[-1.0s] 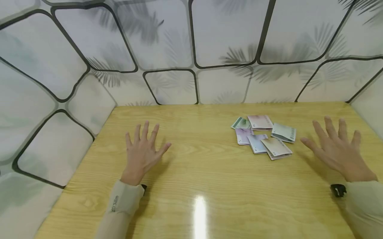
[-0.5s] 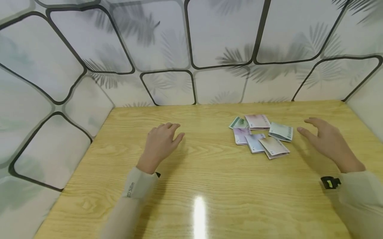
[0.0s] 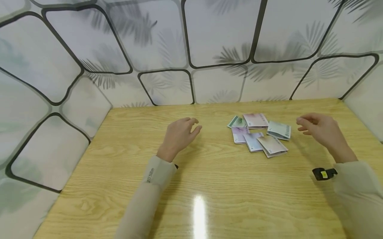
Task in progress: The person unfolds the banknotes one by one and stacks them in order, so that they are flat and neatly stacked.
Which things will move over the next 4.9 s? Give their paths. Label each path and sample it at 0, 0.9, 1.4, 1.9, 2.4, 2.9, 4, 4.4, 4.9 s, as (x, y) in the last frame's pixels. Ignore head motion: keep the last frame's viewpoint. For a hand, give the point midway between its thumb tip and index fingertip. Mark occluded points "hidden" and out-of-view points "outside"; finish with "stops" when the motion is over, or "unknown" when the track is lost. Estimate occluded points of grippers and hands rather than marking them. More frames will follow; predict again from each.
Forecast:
left hand: (199, 125) (216, 122) (225, 120) (232, 121) (241, 121) (246, 121) (246, 119) (247, 116) (249, 115)
right hand: (297, 118) (286, 114) (281, 113) (277, 114) (273, 115) (271, 117) (266, 117) (268, 114) (266, 112)

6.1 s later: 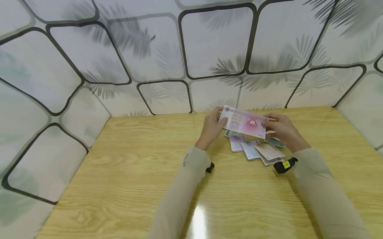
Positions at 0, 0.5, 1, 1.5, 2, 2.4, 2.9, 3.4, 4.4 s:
pink 100 banknote: (244, 123) (241, 123) (239, 123) (235, 123) (230, 126) (226, 128) (221, 132) (217, 137) (206, 146)
left hand: (226, 113) (223, 120) (220, 121) (215, 122) (210, 125) (206, 127) (201, 131) (196, 135) (186, 144)
right hand: (259, 120) (261, 121) (258, 123) (256, 124) (251, 126) (247, 129) (242, 133) (238, 137) (228, 148)

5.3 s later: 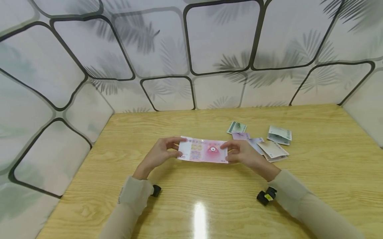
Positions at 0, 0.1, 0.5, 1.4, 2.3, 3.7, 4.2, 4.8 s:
pink 100 banknote: (203, 150) (202, 151) (199, 155) (196, 157) stops
left hand: (184, 148) (183, 148) (181, 151) (176, 144) (213, 133) (254, 130) (260, 130) (268, 130)
right hand: (223, 154) (222, 155) (219, 157) (230, 142) (277, 130) (294, 134) (291, 135) (295, 137)

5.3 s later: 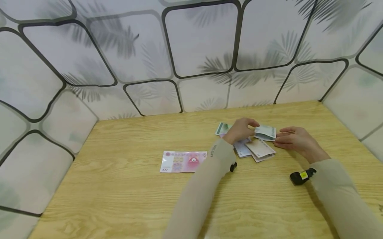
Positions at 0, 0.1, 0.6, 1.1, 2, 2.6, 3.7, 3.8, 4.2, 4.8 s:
teal 50 banknote: (265, 133) (265, 133) (262, 132) (268, 130) (269, 128) (268, 124) (261, 126) (261, 126) (259, 126) (254, 126)
left hand: (257, 129) (257, 129) (258, 124) (253, 118) (248, 120) (247, 120) (240, 122) (239, 122) (238, 123) (233, 123)
right hand: (278, 134) (277, 135) (275, 133) (276, 131) (278, 127) (286, 127) (278, 125) (278, 125) (276, 126) (272, 125)

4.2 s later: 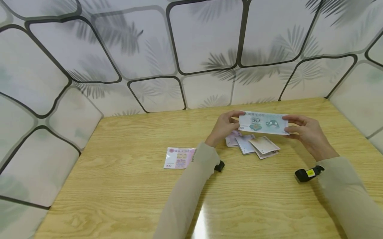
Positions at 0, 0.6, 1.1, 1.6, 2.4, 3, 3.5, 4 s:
teal 50 banknote: (263, 123) (259, 123) (256, 122) (248, 122) (237, 126) (230, 128) (223, 130) (220, 132)
left hand: (242, 119) (237, 119) (234, 120) (226, 119) (215, 123) (208, 126) (202, 128) (198, 130)
right hand: (280, 123) (277, 122) (274, 122) (268, 122) (257, 126) (250, 130) (244, 130) (241, 132)

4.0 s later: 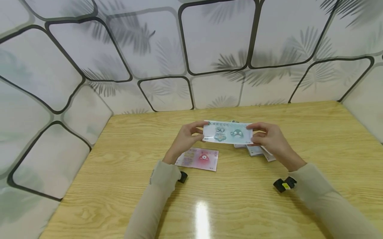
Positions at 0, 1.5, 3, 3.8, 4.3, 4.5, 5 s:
teal 50 banknote: (228, 133) (204, 145) (201, 153) stops
left hand: (206, 130) (185, 141) (182, 151) (177, 149) (178, 145) (181, 141) (194, 136)
right hand: (249, 133) (224, 146) (217, 149) (222, 144) (224, 139) (231, 133) (248, 126)

